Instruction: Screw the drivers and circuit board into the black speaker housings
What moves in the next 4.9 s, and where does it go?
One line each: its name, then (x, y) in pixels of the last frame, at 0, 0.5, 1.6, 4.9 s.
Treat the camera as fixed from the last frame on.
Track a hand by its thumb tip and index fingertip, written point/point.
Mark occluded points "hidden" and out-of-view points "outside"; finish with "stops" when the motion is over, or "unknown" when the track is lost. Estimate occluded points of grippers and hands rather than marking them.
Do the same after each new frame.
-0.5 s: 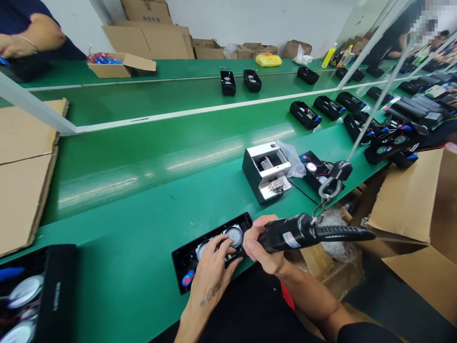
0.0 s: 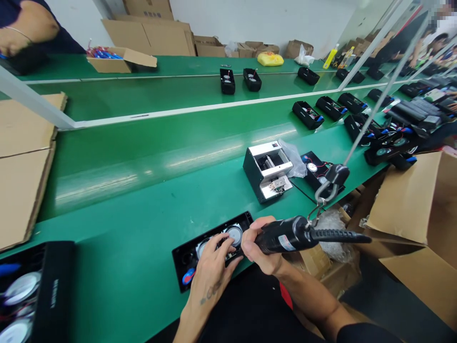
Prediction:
black electric screwdriver: (283, 235) (284, 273) (275, 275) (286, 180)
black speaker housing with two silver drivers: (214, 249) (216, 250) (217, 245) (201, 230)
left hand: (235, 253)/(234, 239) (232, 255)/(237, 241) (232, 250)/(236, 240) (190, 269)/(185, 254)
right hand: (244, 245)/(250, 229) (238, 263)/(245, 254) (241, 289)/(246, 242) (244, 254)/(232, 268)

